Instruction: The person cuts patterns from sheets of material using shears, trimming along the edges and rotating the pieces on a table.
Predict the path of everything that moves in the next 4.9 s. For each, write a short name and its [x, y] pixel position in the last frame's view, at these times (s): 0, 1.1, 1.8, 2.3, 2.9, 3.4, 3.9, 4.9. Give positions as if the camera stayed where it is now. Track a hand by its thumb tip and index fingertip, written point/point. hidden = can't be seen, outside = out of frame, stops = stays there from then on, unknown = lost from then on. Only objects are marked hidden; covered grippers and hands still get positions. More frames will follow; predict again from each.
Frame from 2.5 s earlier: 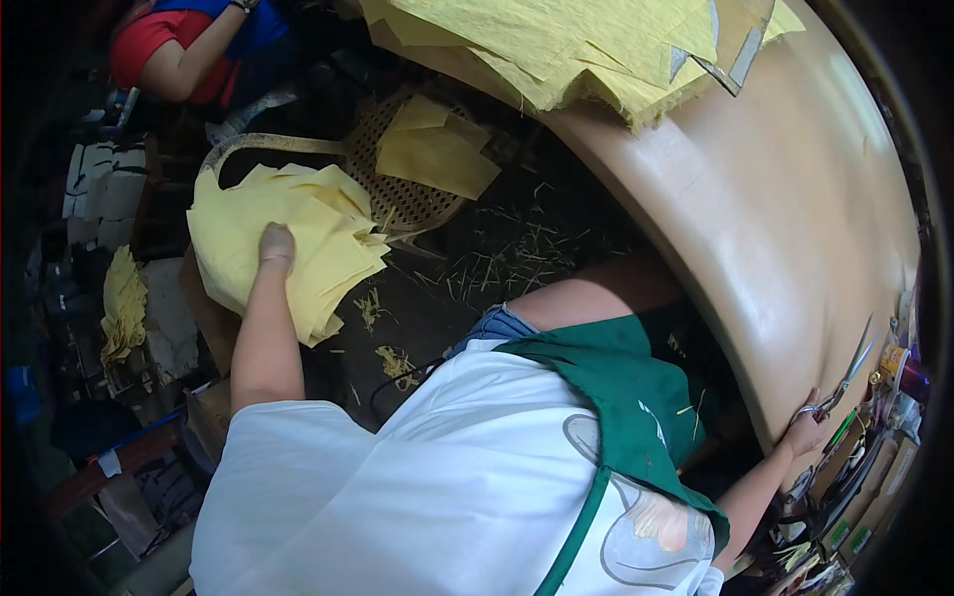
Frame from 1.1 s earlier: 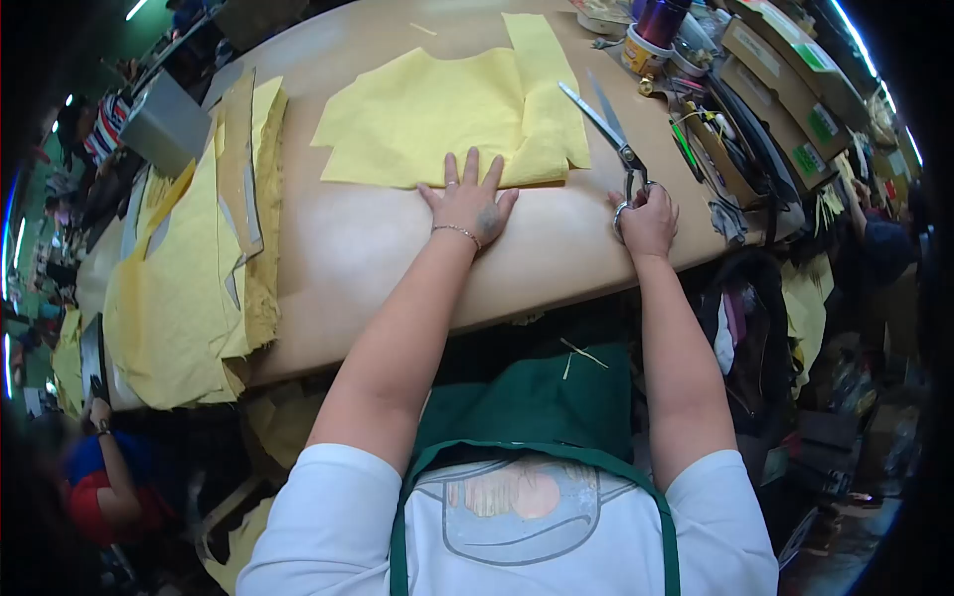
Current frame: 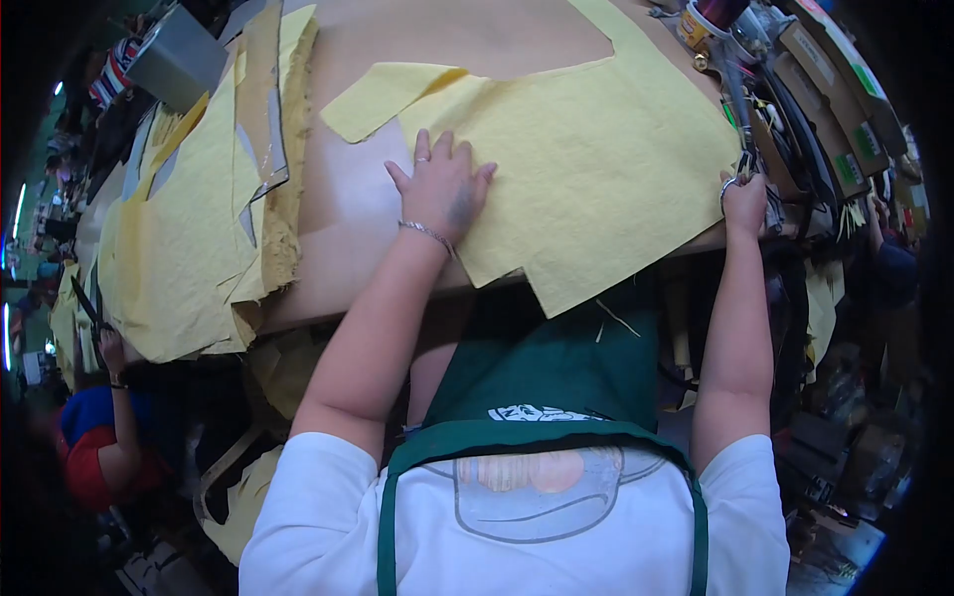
large metal shears: [744, 142] [690, 148] [685, 234] [607, 312] [557, 299] [555, 300] [556, 305] [521, 255]
yellow U-notched fabric piece: [574, 171] [552, 169] [568, 128] [572, 140] [569, 143] [571, 147] [571, 148] [561, 131]
left hand: [484, 169]/[457, 138] [436, 16]/[423, 2] [510, 280]/[518, 254] [494, 257]/[495, 257] [503, 237]/[505, 249] stops
right hand: [722, 173]/[737, 180] [682, 180]/[706, 168] [678, 265]/[676, 273] [658, 335]/[638, 377] [575, 350]/[593, 360] [575, 352]/[589, 362] [567, 356]/[589, 370] [534, 291]/[558, 321]

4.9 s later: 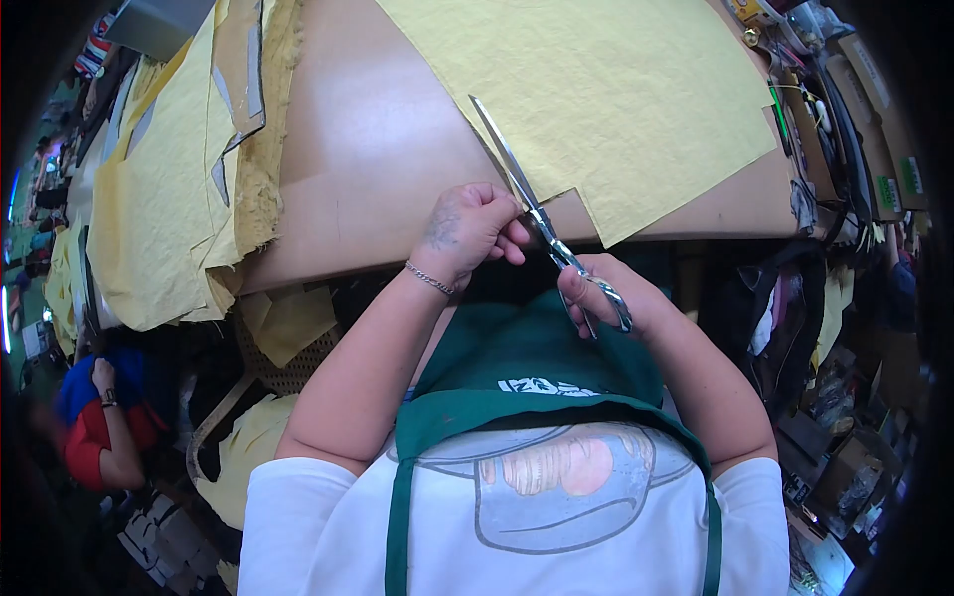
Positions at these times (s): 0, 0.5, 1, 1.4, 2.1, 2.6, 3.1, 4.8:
large metal shears: [541, 223] [540, 219] [509, 167] [502, 158] [498, 153] [470, 109] [468, 109] [406, 37]
thin yellow fabric strip: hidden hidden [499, 178] [493, 167] [492, 164] [486, 154] [479, 144] hidden
right hand: [554, 273]/[575, 302] [540, 275]/[575, 306] [526, 199]/[559, 261] [512, 196]/[545, 249] [506, 184]/[540, 241] [476, 124]/[519, 195] [470, 132]/[517, 188] [398, 48]/[463, 90]

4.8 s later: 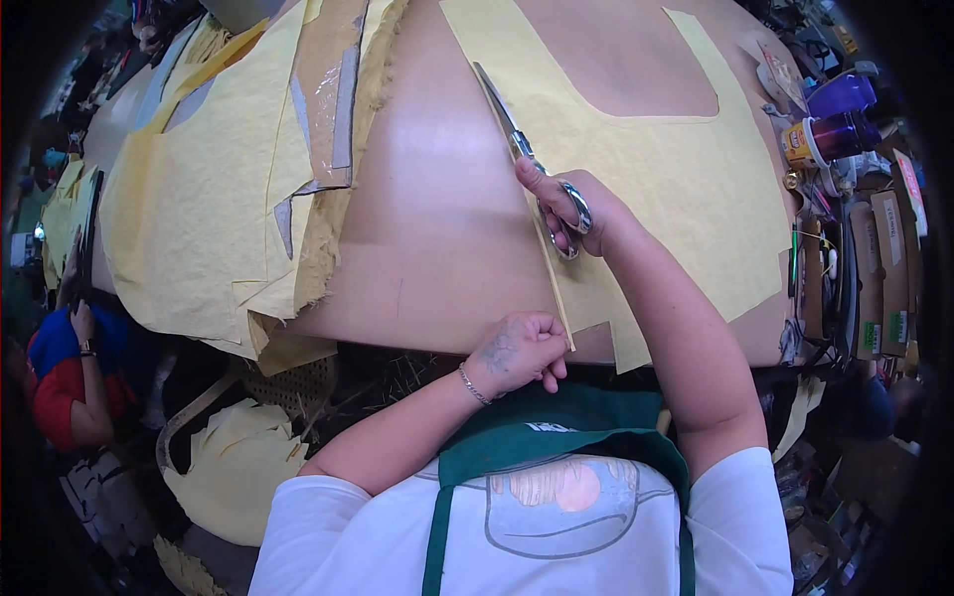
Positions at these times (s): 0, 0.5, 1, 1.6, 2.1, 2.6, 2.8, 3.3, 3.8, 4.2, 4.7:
large metal shears: [520, 145] [500, 103] [500, 104] [487, 70] [480, 60] [476, 59] [483, 57] [645, 120] [703, 200] [740, 262] [773, 152]
yellow U-notched fabric piece: hidden [677, 192] [676, 189] [679, 189] [680, 190] [680, 183] [636, 214] [636, 214] [636, 214] [648, 210] [653, 221]
thin yellow fabric strip: hidden [538, 234] [535, 229] [531, 217] [529, 215] [529, 220] [528, 219] [436, 318] hidden hidden hidden
right hand: [513, 159]/[553, 216] [503, 104]/[535, 170] [493, 114]/[530, 167] [484, 66]/[518, 126] [474, 63]/[510, 113] [467, 57]/[499, 107] [491, 48]/[513, 113] [623, 177]/[667, 177] [677, 248]/[723, 235] [713, 298]/[746, 296] [771, 188]/[789, 187]

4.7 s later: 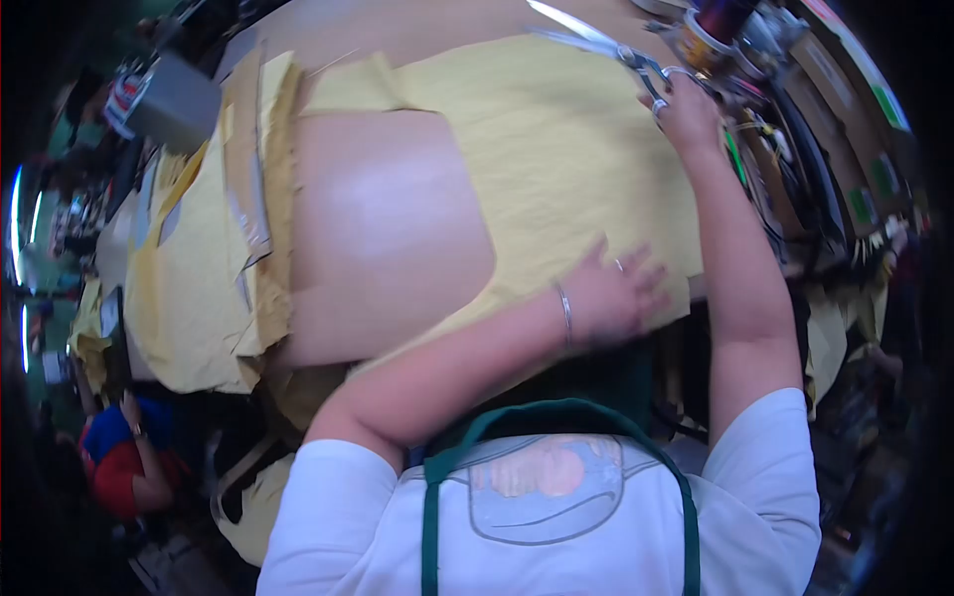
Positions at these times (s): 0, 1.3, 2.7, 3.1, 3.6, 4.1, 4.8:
large metal shears: [634, 60] [667, 415] [650, 398] [654, 384] [650, 367] [651, 342] [650, 333]
yellow U-notched fabric piece: [566, 186] [507, 96] [529, 109] [529, 108] [528, 110] [524, 106] [521, 104]
left hand: [636, 336]/[659, 297] [597, 330]/[609, 279] [587, 319]/[616, 299] [587, 319]/[618, 302] stops
right hand: [650, 96]/[672, 84] [660, 452]/[655, 452] [640, 432]/[643, 443] [652, 417]/[647, 426] [639, 410]/[645, 425] [645, 382]/[646, 403] [640, 352]/[642, 384]

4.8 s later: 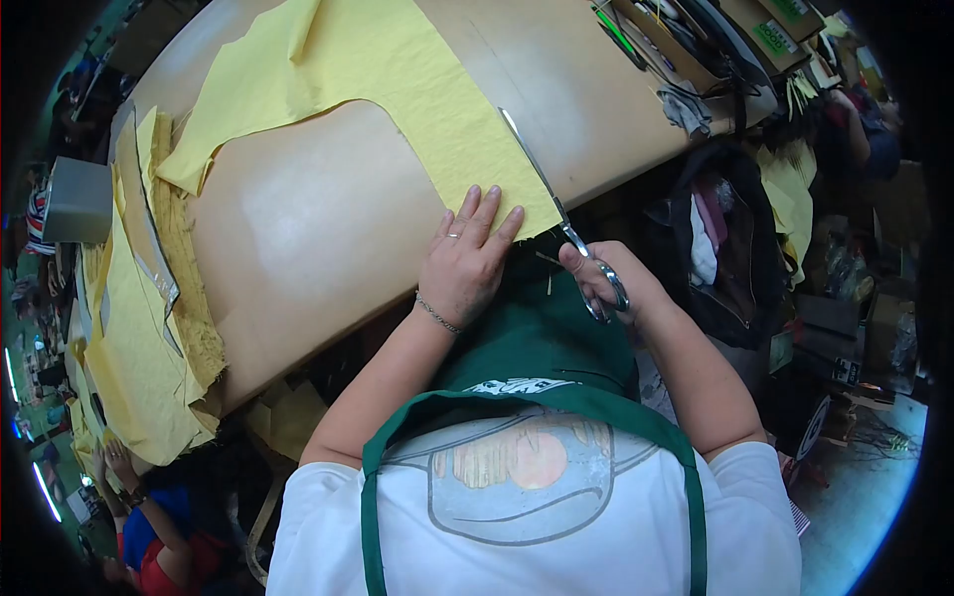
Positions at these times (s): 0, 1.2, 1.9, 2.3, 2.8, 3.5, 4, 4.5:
large metal shears: [566, 226] [433, 83] [589, 92] [635, 250] [609, 250] [627, 262] [624, 275] [624, 278]
yellow U-notched fabric piece: [365, 60] [390, 66] [432, 88] [365, 125] [378, 109] [390, 93] [395, 115] [401, 119]
left hand: [499, 243]/[519, 211] [279, 359]/[285, 348] [325, 239]/[317, 204] [397, 321]/[374, 213] [448, 207]/[441, 152] [507, 125]/[478, 86] [441, 190]/[389, 156] [498, 246]/[498, 177]
right hand: [559, 250]/[584, 287] [464, 114]/[487, 89] [572, 141]/[609, 142] [621, 306]/[635, 307] [605, 313]/[613, 308] [624, 320]/[632, 320] [618, 330]/[631, 328] [621, 342]/[635, 335]

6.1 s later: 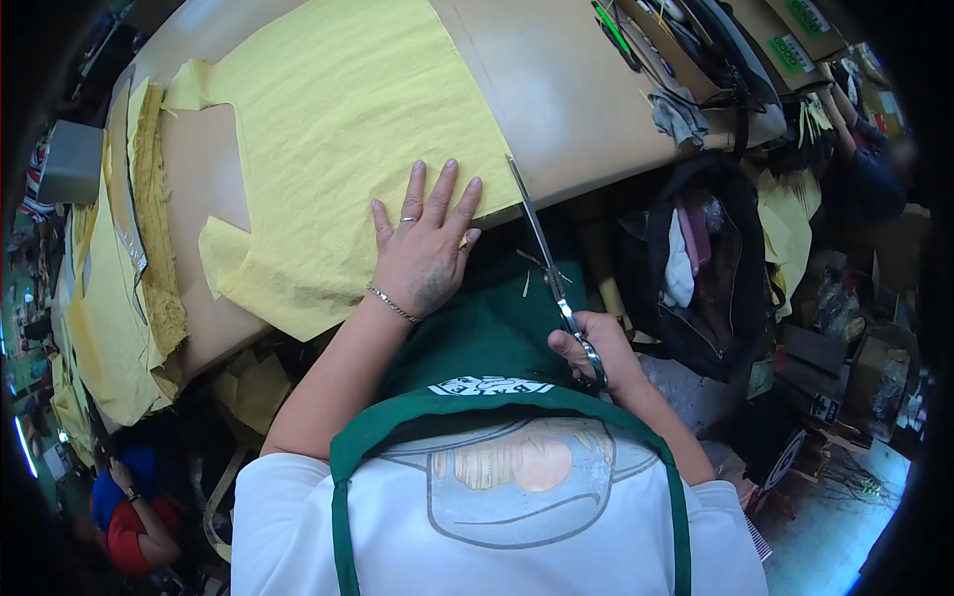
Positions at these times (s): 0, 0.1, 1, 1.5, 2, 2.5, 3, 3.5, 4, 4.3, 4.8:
large metal shears: [555, 282] [556, 281] [555, 277] [555, 263] [561, 276] [558, 245] [559, 233] [562, 243] [566, 227] [565, 201] [566, 194]
yellow U-notched fabric piece: hidden hidden hidden [389, 176] [395, 182] [401, 188] [407, 195] [409, 199] [416, 205] [424, 209] [424, 216]
right hand: [547, 339]/[570, 355] [549, 340]/[571, 355] [547, 330]/[567, 348] [553, 314]/[558, 332] [548, 329]/[567, 345] [557, 297]/[558, 322] [555, 272]/[555, 305] [546, 280]/[555, 316] [546, 253]/[550, 286] [553, 229]/[544, 262] [544, 223]/[548, 256]

